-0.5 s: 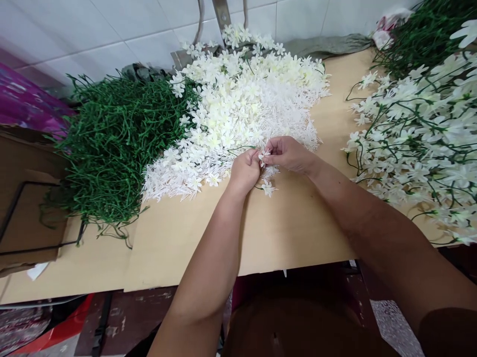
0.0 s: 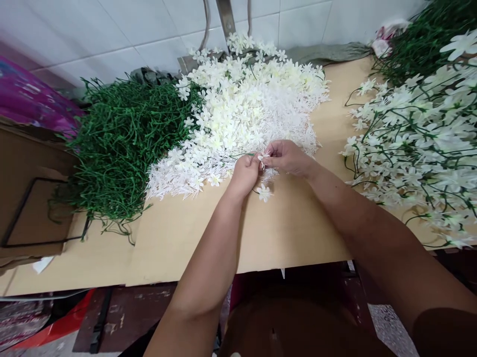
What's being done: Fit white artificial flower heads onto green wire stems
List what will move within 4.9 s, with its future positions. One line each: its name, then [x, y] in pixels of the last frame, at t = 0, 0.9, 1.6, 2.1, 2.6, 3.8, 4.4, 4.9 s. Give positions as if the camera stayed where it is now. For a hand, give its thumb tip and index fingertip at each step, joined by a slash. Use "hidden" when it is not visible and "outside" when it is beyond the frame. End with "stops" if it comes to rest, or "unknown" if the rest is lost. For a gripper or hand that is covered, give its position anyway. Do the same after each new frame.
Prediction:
left hand: [261, 153]/[260, 167] [260, 154]/[259, 167] [267, 149]/[256, 168] [269, 148]/[253, 169] [266, 149]/[255, 167] [267, 150]/[266, 167] [267, 151]/[266, 166] [278, 156]/[270, 174]
right hand: [256, 166]/[267, 159] [262, 161]/[267, 154] [261, 163]/[268, 155] [260, 161]/[269, 155] [264, 162]/[269, 158] [413, 63]/[407, 32] [417, 125]/[435, 112] [437, 141]/[453, 125]

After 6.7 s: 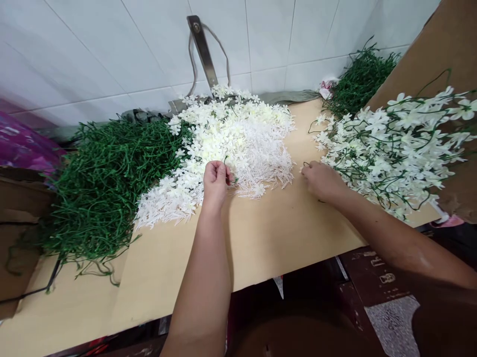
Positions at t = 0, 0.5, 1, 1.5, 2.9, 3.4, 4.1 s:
bare green wire stem: [230, 176] [235, 173] [227, 182] [234, 196] stops
small white plastic flower center: hidden hidden hidden hidden [241, 155] [232, 165] [245, 148]
left hand: [227, 160]/[223, 167] [231, 164]/[228, 158] [226, 169]/[226, 173] [236, 178]/[235, 186] [235, 167]/[235, 161] [231, 163]/[229, 165] [219, 161]/[220, 166]

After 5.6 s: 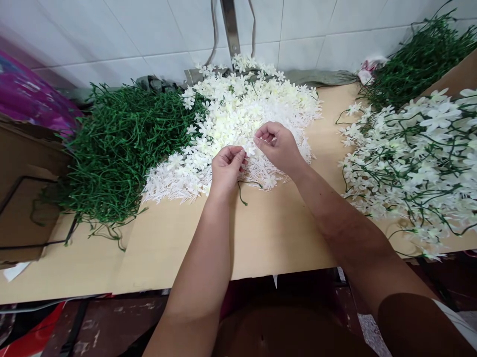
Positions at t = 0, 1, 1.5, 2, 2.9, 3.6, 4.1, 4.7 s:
small white plastic flower center: [261, 139] [253, 149] [251, 150] [249, 153] [248, 151] stops
right hand: [256, 140]/[257, 141] [253, 149]/[251, 153] [252, 151]/[250, 153] [251, 152]/[249, 156] [250, 150]/[253, 151] [249, 149]/[253, 149] [246, 151]/[253, 149] [250, 149]/[251, 151]

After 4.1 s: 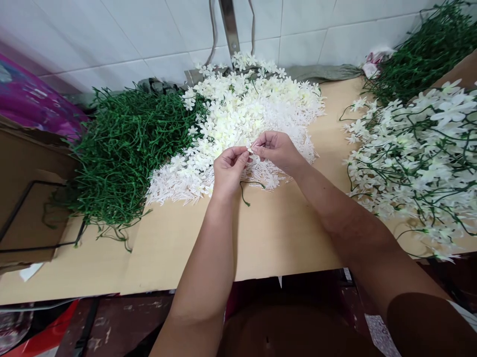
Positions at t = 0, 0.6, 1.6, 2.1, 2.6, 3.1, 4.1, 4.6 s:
small white plastic flower center: [251, 150] [248, 148] [241, 153] [244, 150] stops
left hand: [254, 151]/[246, 152] [253, 147]/[245, 149] [243, 150]/[237, 150] [246, 146]/[238, 150] [244, 148]/[239, 148] [244, 150]/[241, 152] stops
right hand: [247, 151]/[255, 148] [252, 149]/[253, 151] [245, 153]/[246, 159] [247, 150]/[249, 149] [247, 150]/[253, 151] [245, 154]/[252, 156] stops

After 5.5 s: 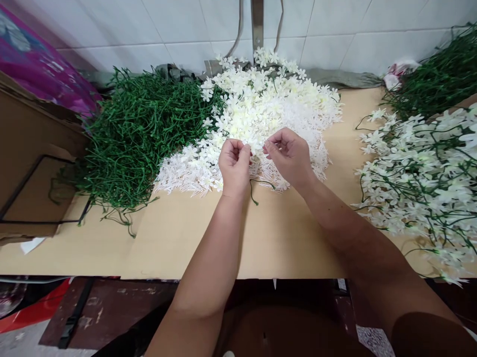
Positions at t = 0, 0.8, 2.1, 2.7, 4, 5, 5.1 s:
left hand: [251, 140]/[244, 150] [261, 142]/[250, 151] [266, 146]/[254, 150] [265, 146]/[255, 150] [262, 152]/[257, 154] stops
right hand: [262, 142]/[270, 148] [265, 148]/[266, 151] [265, 146]/[270, 150] [263, 147]/[269, 151] [263, 151]/[269, 153] stops

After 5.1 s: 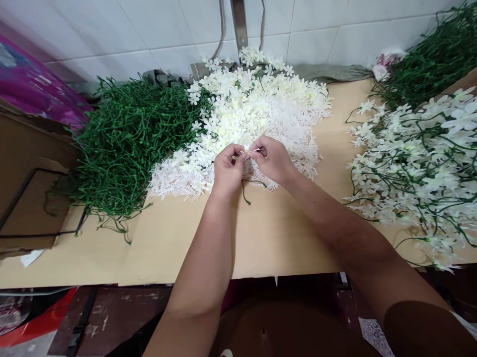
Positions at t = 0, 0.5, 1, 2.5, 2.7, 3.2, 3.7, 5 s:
small white plastic flower center: [250, 151] [251, 153] [256, 147] [261, 150] [260, 150] [258, 151] [250, 150] [248, 142]
white artificial flower head: hidden hidden hidden [218, 154] [219, 157] [211, 149] [244, 152] hidden
left hand: [252, 152]/[246, 155] [250, 151]/[247, 155] [250, 146]/[247, 147] [226, 153]/[221, 149] [226, 156]/[227, 155] [221, 145]/[217, 146] [251, 148]/[240, 148] [218, 144]/[220, 147]

